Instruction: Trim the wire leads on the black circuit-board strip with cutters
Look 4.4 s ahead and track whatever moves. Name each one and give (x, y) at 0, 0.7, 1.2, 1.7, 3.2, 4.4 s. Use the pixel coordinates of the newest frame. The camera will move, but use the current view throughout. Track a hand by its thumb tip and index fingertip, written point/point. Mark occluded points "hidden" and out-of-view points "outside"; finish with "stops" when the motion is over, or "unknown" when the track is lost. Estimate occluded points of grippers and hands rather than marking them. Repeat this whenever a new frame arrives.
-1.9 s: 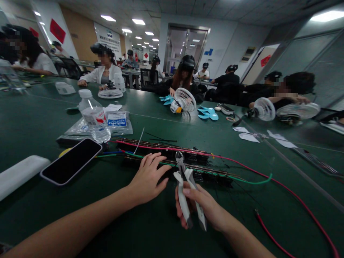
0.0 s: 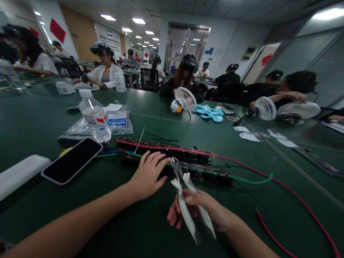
white and grey handled wire cutters: (184, 188) (189, 185) (182, 189) (174, 192) (183, 188) (180, 198)
left hand: (165, 176)/(171, 160) (163, 171)/(167, 156) (156, 164)/(161, 151) (150, 164)/(160, 151) (167, 168)/(175, 160) (173, 161)/(177, 159)
right hand: (186, 197)/(180, 210) (191, 202)/(172, 190) (181, 207)/(162, 193) (176, 211)/(156, 195) (193, 218)/(170, 196) (193, 237)/(163, 211)

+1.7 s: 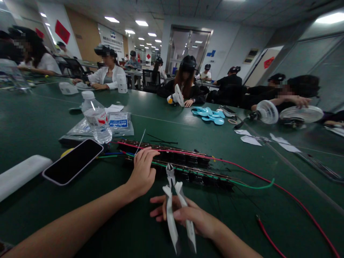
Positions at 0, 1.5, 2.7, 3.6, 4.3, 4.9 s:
white and grey handled wire cutters: (174, 197) (183, 192) (180, 204) (182, 205) (197, 205) (199, 192)
left hand: (151, 167)/(160, 154) (167, 172)/(176, 163) (173, 165)/(178, 163) (175, 175)/(181, 177) (175, 173)/(176, 175) (178, 178)/(180, 180)
right hand: (176, 217)/(156, 199) (193, 224)/(170, 201) (192, 244)/(163, 216) (199, 242)/(165, 218) (223, 247)/(188, 211) (209, 211)/(197, 188)

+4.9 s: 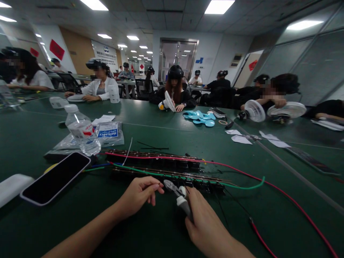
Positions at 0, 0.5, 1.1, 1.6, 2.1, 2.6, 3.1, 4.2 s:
left hand: (160, 184)/(163, 186) (159, 189)/(164, 195) (159, 189)/(162, 196) (159, 189)/(163, 196) (159, 189)/(163, 196) stops
right hand: (193, 217)/(180, 193) (192, 218)/(179, 187) (190, 217)/(178, 188) (189, 214)/(177, 188) (188, 213)/(178, 189) (187, 212)/(177, 188) (188, 212)/(177, 186) (184, 210)/(178, 190)

